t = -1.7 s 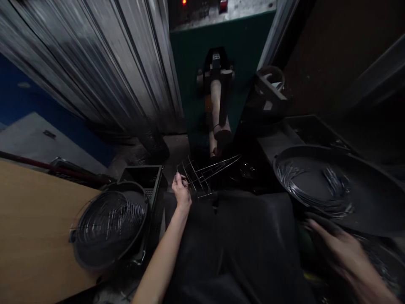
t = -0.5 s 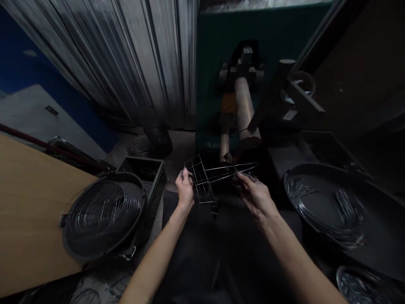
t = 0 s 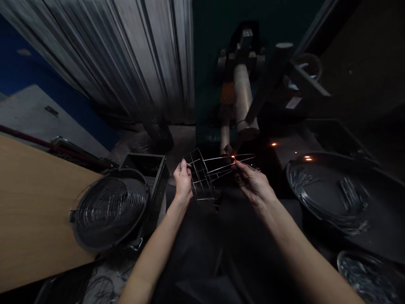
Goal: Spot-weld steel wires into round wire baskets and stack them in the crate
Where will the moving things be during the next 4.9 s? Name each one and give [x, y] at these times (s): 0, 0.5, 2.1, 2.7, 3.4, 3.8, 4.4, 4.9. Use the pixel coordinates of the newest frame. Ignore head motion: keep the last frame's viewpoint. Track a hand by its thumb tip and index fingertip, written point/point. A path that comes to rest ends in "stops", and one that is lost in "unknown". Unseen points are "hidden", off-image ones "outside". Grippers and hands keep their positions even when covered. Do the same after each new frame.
round wire basket: hidden hidden hidden [86, 230] [225, 208] [234, 214] stops
right hand: [233, 162]/[239, 163] [252, 175]/[254, 175] unknown

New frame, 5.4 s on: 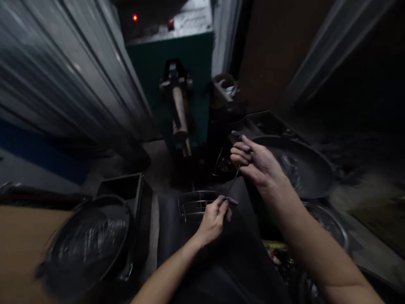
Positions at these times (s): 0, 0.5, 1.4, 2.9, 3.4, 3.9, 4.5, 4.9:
round wire basket: [197, 206] [201, 205] [194, 176] [189, 171] stops
curved steel handle wire: [234, 180] [204, 173] [192, 159] [194, 151] [194, 151] [194, 151] hidden hidden
curved steel handle wire: hidden hidden hidden hidden [291, 152] [226, 153] [196, 156] [191, 152]
left hand: [229, 200]/[237, 203] [194, 217]/[185, 187] [186, 178]/[172, 156] [160, 195]/[149, 185] [224, 191]/[230, 184] [222, 174]/[230, 178] [181, 169]/[172, 149] [177, 169]/[163, 153]
right hand: [237, 135]/[235, 139] [196, 172]/[200, 171] [183, 146]/[188, 147] [272, 183]/[276, 181] [285, 145]/[291, 149] [225, 129]/[227, 133] [191, 143]/[196, 144] [185, 141]/[191, 142]

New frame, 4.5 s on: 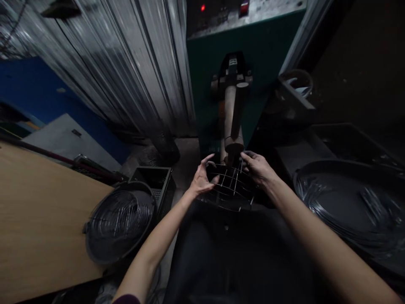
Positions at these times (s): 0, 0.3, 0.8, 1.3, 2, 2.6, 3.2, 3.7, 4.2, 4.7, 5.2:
round wire basket: [230, 186] [228, 185] [225, 183] [227, 189] [251, 286] [232, 266] [236, 256] [241, 255] [237, 244] [235, 209] [232, 187]
curved steel handle wire: hidden hidden hidden hidden [264, 203] [233, 190] [242, 188] [241, 189] [235, 190] [239, 165] hidden
curved steel handle wire: [240, 169] [235, 163] [237, 161] [239, 160] [265, 199] [238, 192] [244, 187] [248, 190] [243, 192] [245, 165] [243, 159]
left hand: [218, 179]/[212, 154] [213, 179]/[202, 157] [211, 175]/[199, 155] [211, 183]/[204, 161] [229, 211]/[228, 183] [244, 199]/[246, 195] [247, 195]/[251, 205] [219, 254]/[225, 230] [215, 242]/[226, 213] [218, 205]/[220, 188] [219, 190]/[219, 172]
right hand: [237, 152]/[241, 155] [231, 150]/[236, 151] [226, 148]/[234, 151] [235, 143]/[243, 146] [311, 244]/[307, 236] [229, 177]/[224, 175] [229, 231]/[232, 230] [232, 203]/[239, 208] [227, 203]/[234, 204] [230, 170]/[239, 172] [229, 159]/[238, 160]

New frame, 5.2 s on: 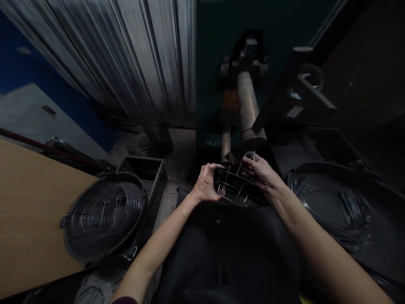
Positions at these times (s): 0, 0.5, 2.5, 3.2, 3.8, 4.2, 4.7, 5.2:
round wire basket: [235, 186] [234, 180] [229, 179] [237, 207] outside outside outside [248, 295]
curved steel handle wire: hidden hidden hidden [261, 192] [243, 209] [240, 212] [234, 188] [231, 171]
curved steel handle wire: [254, 157] hidden [250, 161] [266, 189] [243, 207] [240, 210] [234, 187] [231, 170]
left hand: [222, 188]/[224, 169] [220, 178]/[222, 158] [217, 182]/[215, 157] [235, 205]/[239, 209] [223, 213]/[223, 204] [222, 212]/[225, 209] [222, 195]/[225, 182] [222, 176]/[222, 172]
right hand: [240, 156]/[246, 158] [234, 149]/[247, 153] [251, 129]/[258, 137] [276, 225]/[265, 212] [269, 231]/[259, 216] [264, 229]/[253, 209] [253, 199]/[241, 186] [250, 182]/[237, 171]

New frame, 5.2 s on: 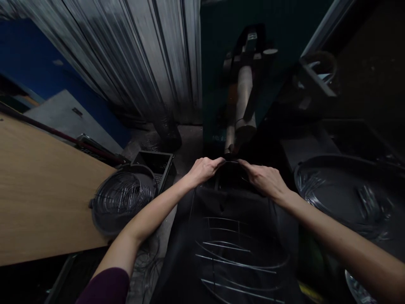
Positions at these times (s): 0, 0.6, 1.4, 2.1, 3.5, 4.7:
round wire basket: [240, 262] [241, 249] [241, 263] [235, 259] [233, 293] [243, 255]
curved steel handle wire: [232, 160] [235, 153] [236, 172] [250, 212] [229, 178] [234, 155]
curved steel handle wire: [232, 160] [235, 152] [236, 171] [253, 209] [229, 177] [234, 154]
left hand: [222, 165]/[224, 162] [227, 155]/[227, 153] [217, 171]/[218, 182] [227, 219]/[216, 221] [214, 181]/[215, 182] [221, 155]/[221, 158]
right hand: [249, 170]/[238, 161] [250, 159]/[242, 154] [251, 174]/[253, 174] [209, 239]/[211, 237] [249, 187]/[246, 181] [250, 161]/[249, 159]

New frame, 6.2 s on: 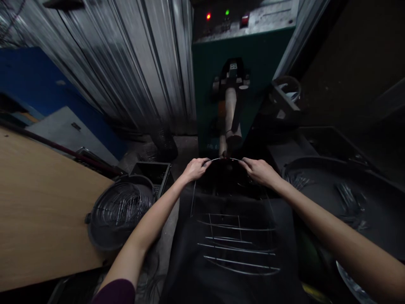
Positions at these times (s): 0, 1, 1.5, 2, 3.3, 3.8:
round wire basket: [238, 245] [228, 229] [219, 190] [211, 187] [200, 176] [199, 176]
curved steel handle wire: [226, 159] [263, 163] [244, 151] [250, 170] [231, 161] [228, 159]
curved steel handle wire: [226, 158] [263, 162] [247, 150] [251, 174] [232, 165] [229, 164]
left hand: [210, 162]/[212, 164] [197, 204]/[205, 204] [195, 176]/[197, 182] [190, 181]/[194, 185] [186, 169]/[191, 173] [187, 165]/[192, 170]
right hand: [239, 161]/[241, 166] [296, 203]/[281, 202] [368, 283]/[379, 295] unknown

